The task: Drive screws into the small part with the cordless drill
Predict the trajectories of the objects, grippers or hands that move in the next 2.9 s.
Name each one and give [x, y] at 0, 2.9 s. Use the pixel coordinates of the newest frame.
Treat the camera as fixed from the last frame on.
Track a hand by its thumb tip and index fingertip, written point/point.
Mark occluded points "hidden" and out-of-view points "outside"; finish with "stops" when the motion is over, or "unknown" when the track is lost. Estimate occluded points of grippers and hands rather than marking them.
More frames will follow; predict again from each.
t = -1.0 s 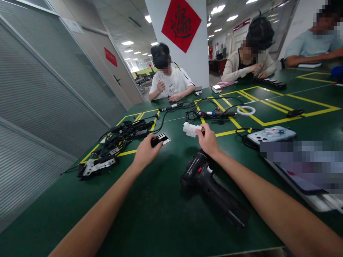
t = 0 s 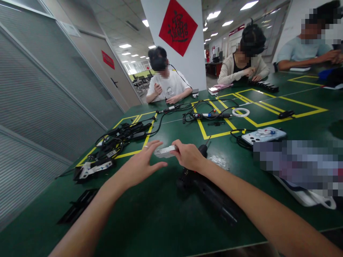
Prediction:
left hand: [164, 162]/[162, 143] [115, 174]/[111, 163]
right hand: [172, 152]/[173, 147] [178, 148]/[171, 144]

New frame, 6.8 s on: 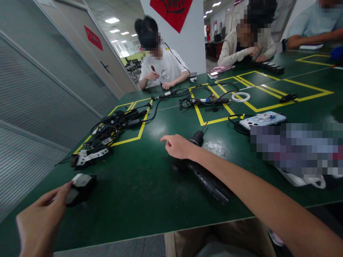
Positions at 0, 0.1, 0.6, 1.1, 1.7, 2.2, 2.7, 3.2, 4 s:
black cordless drill: [201, 175] [201, 175] [201, 175] [201, 175] [201, 175] [201, 175] [189, 149] [194, 145] [212, 138]
black plastic bracket: hidden hidden hidden [93, 187] [160, 139] [186, 123] stops
small white plastic part: hidden hidden hidden [99, 181] [164, 140] [189, 124] stops
right hand: [167, 144]/[161, 141] [167, 144]/[160, 141] [167, 144]/[161, 141] [167, 145]/[161, 142] [172, 154]/[161, 149] [185, 168]/[176, 148] [192, 171]/[190, 143] [193, 155]/[196, 127] [202, 140]/[200, 141]

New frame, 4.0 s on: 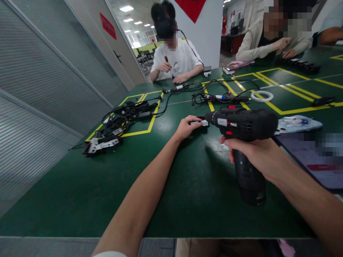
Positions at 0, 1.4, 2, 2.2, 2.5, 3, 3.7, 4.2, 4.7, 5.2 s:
black cordless drill: [244, 141] [243, 147] [242, 146] [241, 146] [242, 144] [235, 142] stops
small white plastic part: [203, 124] [198, 123] [201, 121] [200, 122] [199, 122] [198, 118] stops
right hand: [225, 141]/[221, 142] [227, 153]/[227, 155] [226, 153]/[226, 154] [227, 154]/[227, 155] [224, 151]/[230, 160] [216, 149]/[214, 148] [221, 151]/[218, 146] stops

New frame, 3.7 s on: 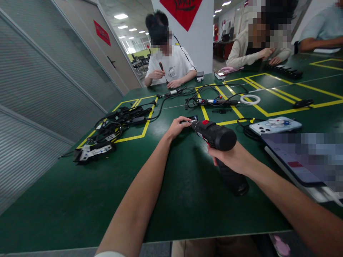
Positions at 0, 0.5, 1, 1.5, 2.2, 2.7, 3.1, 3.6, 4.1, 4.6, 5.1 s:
right hand: [210, 153]/[207, 149] [210, 152]/[209, 147] [210, 153]/[209, 150] [209, 152]/[208, 148] [210, 151]/[211, 154] [210, 152]/[210, 152] [210, 151]/[209, 149] [210, 152]/[210, 150] [209, 152]/[210, 150] [210, 152]/[212, 154] [210, 151]/[211, 153]

